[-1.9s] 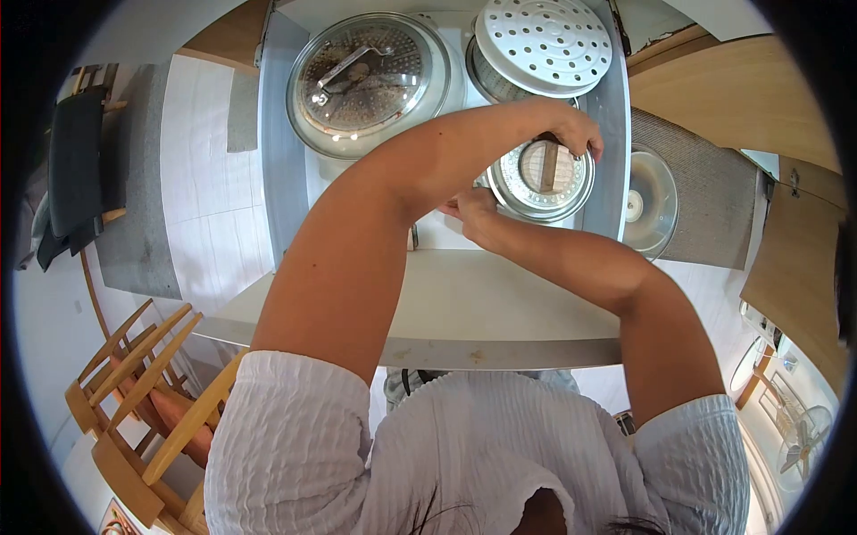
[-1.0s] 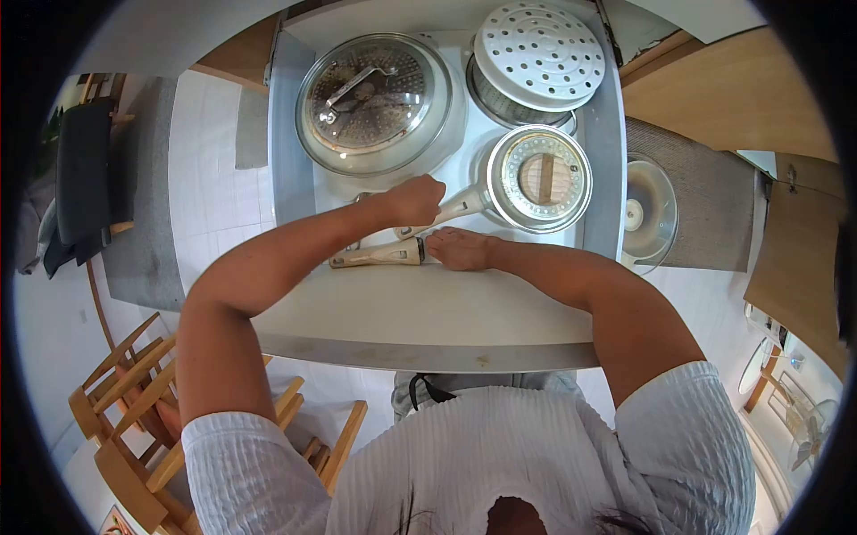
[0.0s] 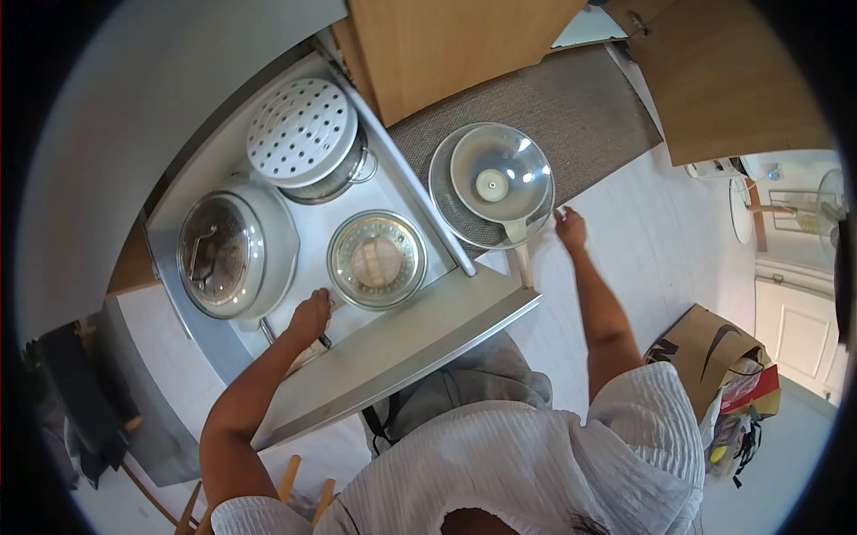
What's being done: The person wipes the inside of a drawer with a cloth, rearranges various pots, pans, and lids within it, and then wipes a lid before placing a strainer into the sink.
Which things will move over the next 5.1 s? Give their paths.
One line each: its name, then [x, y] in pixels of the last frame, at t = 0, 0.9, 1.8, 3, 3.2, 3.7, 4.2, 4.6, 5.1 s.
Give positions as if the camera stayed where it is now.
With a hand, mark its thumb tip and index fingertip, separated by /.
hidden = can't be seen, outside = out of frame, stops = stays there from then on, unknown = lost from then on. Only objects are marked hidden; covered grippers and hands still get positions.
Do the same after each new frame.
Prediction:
glass lid with wooden knob: [491, 185] [550, 136] [488, 305] [167, 465] [180, 422] [486, 206] [521, 158] [508, 178] [511, 178]
cream frying pan with wooden handle: [501, 171] [501, 171] [501, 171] [606, 141] [705, 151] [694, 168] [662, 177] [630, 164] [605, 126]
left hand: [326, 310]/[323, 296] [313, 295]/[302, 270] [274, 510]/[319, 453] [213, 521]/[221, 520] [199, 496]/[212, 498] [349, 155]/[358, 155] [482, 152]/[483, 157] [458, 190]/[454, 195] [501, 173]/[497, 176]
right hand: [553, 214]/[564, 199] [601, 128]/[604, 125] [679, 270]/[664, 272] [583, 264]/[585, 263] [649, 296]/[641, 293] [639, 250]/[641, 262] [623, 246]/[625, 258] [608, 249]/[613, 252] [611, 248]/[620, 243]

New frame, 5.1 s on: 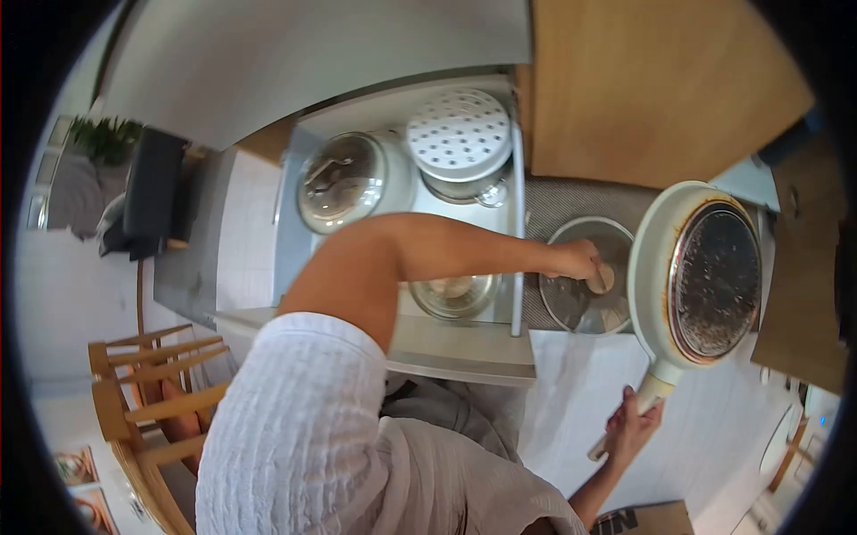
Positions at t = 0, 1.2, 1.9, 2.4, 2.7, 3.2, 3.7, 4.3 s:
glass lid with wooden knob: [592, 276] [465, 240] stops
cream frying pan with wooden handle: [696, 277] [319, 241] [317, 252] [326, 249] [326, 245] [337, 244] [332, 243] [323, 243]
large cream wok: [355, 182] [355, 182] [355, 182] [355, 186] [364, 185] [366, 184] [349, 175] [342, 169]
pan with steel handle: [329, 266] [329, 266] [308, 268] [294, 260] stops
left hand: [589, 268]/[585, 269] [340, 265]/[331, 262] [337, 249]/[341, 249] [322, 236]/[331, 241] [330, 240]/[335, 243] [344, 222]/[346, 222] [317, 210]/[324, 206] [305, 208]/[314, 203]
right hand: [632, 387]/[643, 388] [343, 299]/[369, 300] [340, 292]/[359, 296] [349, 290]/[367, 293] [350, 288]/[367, 292] [358, 290]/[376, 295] [351, 300]/[369, 299] [360, 305]/[370, 294]

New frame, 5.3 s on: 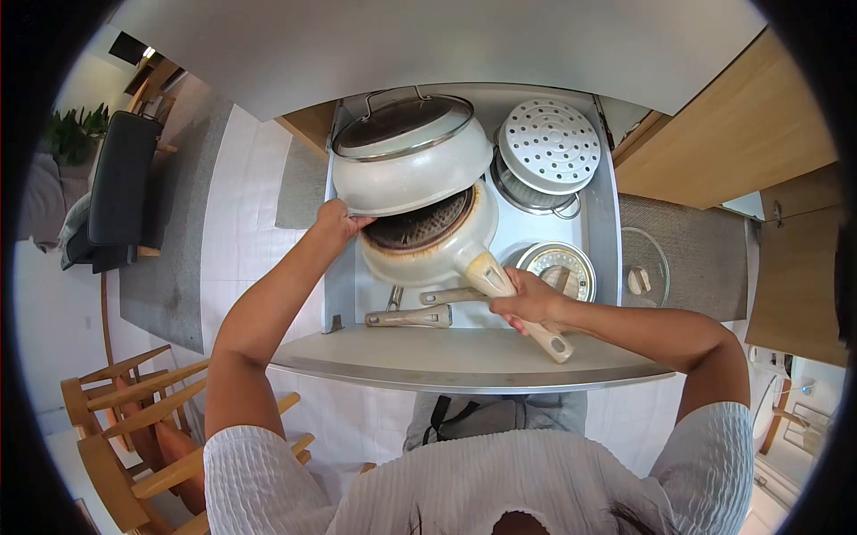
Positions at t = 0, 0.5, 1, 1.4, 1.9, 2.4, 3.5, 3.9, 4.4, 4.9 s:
cream frying pan with wooden handle: [428, 234] [429, 225] [401, 251] [373, 277] stops
large cream wok: [411, 158] [412, 172] [417, 184] [419, 192] [420, 195] [422, 194] [422, 195] [420, 182] stops
glass lid with metal handle: [403, 127] [403, 127] [403, 127] [403, 127] [403, 127] [403, 127] [415, 139] [415, 160] [423, 168] [438, 176]
left hand: [346, 198]/[360, 193] [351, 202]/[359, 198] [362, 219]/[371, 213] [372, 232]/[371, 238] [364, 231]/[368, 233] [351, 218]/[347, 219] [401, 113]/[405, 119] [413, 133]/[413, 148] [427, 144]/[426, 159] [434, 159]/[431, 173]
right hand: [494, 307]/[495, 291] [419, 261]/[432, 255] [388, 255]/[408, 261] [371, 253]/[380, 271] [503, 219]/[500, 219] [527, 212]/[523, 212] [466, 235]/[454, 232] [464, 225]/[453, 220] [457, 225]/[456, 223] [476, 226]/[470, 231]

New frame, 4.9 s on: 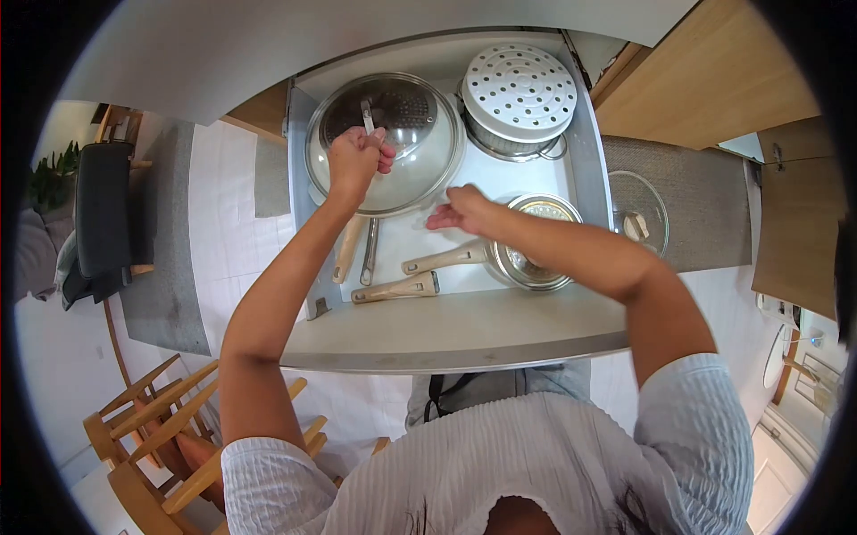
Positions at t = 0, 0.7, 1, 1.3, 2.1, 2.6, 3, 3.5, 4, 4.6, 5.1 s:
small saucepan with lid: [536, 241] [536, 241] [537, 236] [539, 222] [541, 193] stops
detachable wooden pan handle: [396, 289] [396, 289] [396, 289] [396, 289] [382, 293] [483, 267] [507, 272] stops
glass lid with metal handle: [383, 144] [374, 204] [337, 191] [331, 192] [336, 198] [348, 204] [361, 212] [387, 181] [371, 192] [363, 204] [369, 216]
pan with steel handle: [370, 251] [370, 251] [370, 251] [370, 251] [370, 251] [370, 251] [370, 251] [365, 252] [360, 253] [348, 251] [348, 254]
left hand: [383, 126]/[383, 140] [354, 216]/[358, 225] [323, 204]/[330, 212] [316, 205]/[324, 211] [327, 207]/[333, 214] [341, 212]/[345, 216] [359, 223]/[363, 225] [358, 276]/[362, 265] [359, 284]/[362, 267] [333, 285]/[338, 273] [328, 290]/[331, 278]
right hand: [446, 188]/[442, 193] [567, 232]/[553, 214] [466, 262]/[450, 245] [466, 255]/[455, 240] [407, 291]/[405, 285] [506, 277]/[492, 265] [476, 200]/[463, 208] [468, 146]/[464, 154] [440, 157]/[436, 162] [428, 171]/[424, 174] [435, 193]/[432, 196]

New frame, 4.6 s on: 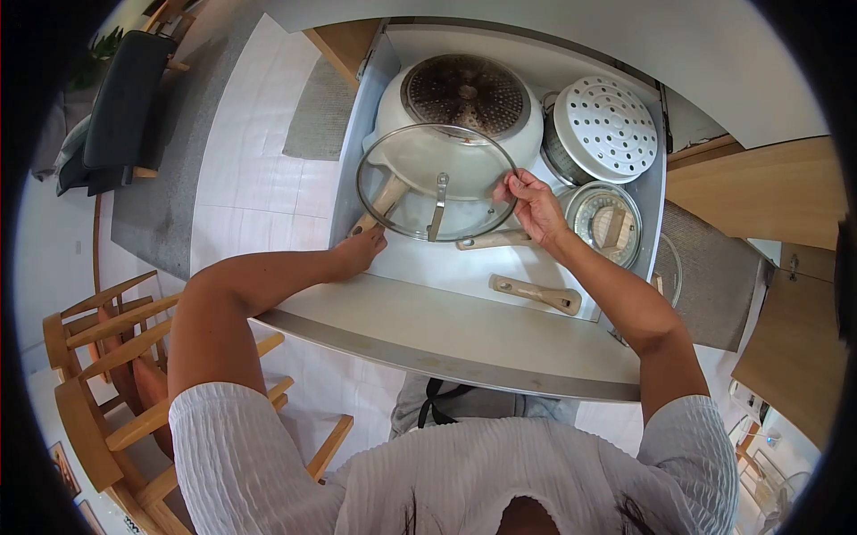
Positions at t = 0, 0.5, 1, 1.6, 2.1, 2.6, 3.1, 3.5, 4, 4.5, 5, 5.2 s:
white drawer with grey front: [489, 241] [489, 241] [489, 241] [489, 241] [489, 241] [489, 241] [496, 252] [504, 252] [510, 249] [512, 213] [528, 215] [528, 215]
glass lid with wooden knob: [663, 274] [663, 274] [663, 274] [663, 274] [663, 274] [663, 274] [663, 274] [663, 274] [663, 274] [663, 274] [663, 274] [629, 330]
glass lid with metal handle: [437, 182] [436, 195] [437, 224] [441, 229] [480, 286] [480, 286] [480, 286] [480, 286] [480, 286] hidden hidden hidden
left hand: [358, 252]/[365, 240] [349, 255]/[355, 243] [353, 266]/[355, 260] [408, 272]/[412, 257] [233, 302]/[191, 284] [323, 316]/[274, 290] [328, 318]/[281, 293] [331, 306]/[284, 277] [329, 277]/[287, 252] [340, 219]/[301, 201] [401, 243]/[376, 230] [565, 379]/[561, 363]
right hand: [512, 173]/[505, 174] [508, 196]/[504, 198] [506, 217]/[503, 218] [498, 230]/[492, 223] [718, 311]/[711, 292] [627, 365]/[646, 359] [632, 357]/[647, 353] [621, 354]/[646, 343] [623, 344]/[668, 343] [635, 303]/[661, 318] [643, 331]/[650, 330] [636, 335]/[643, 332]

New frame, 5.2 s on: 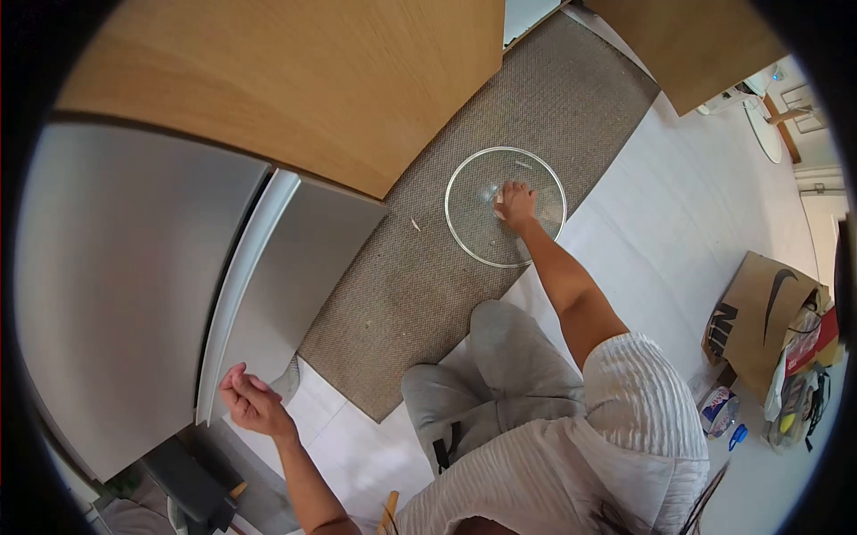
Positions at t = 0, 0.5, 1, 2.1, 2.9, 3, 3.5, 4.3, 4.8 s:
glass lid with wooden knob: [505, 206] [544, 205] hidden hidden hidden hidden hidden hidden hidden
right hand: [505, 201]/[506, 191] [563, 182]/[571, 175] unknown

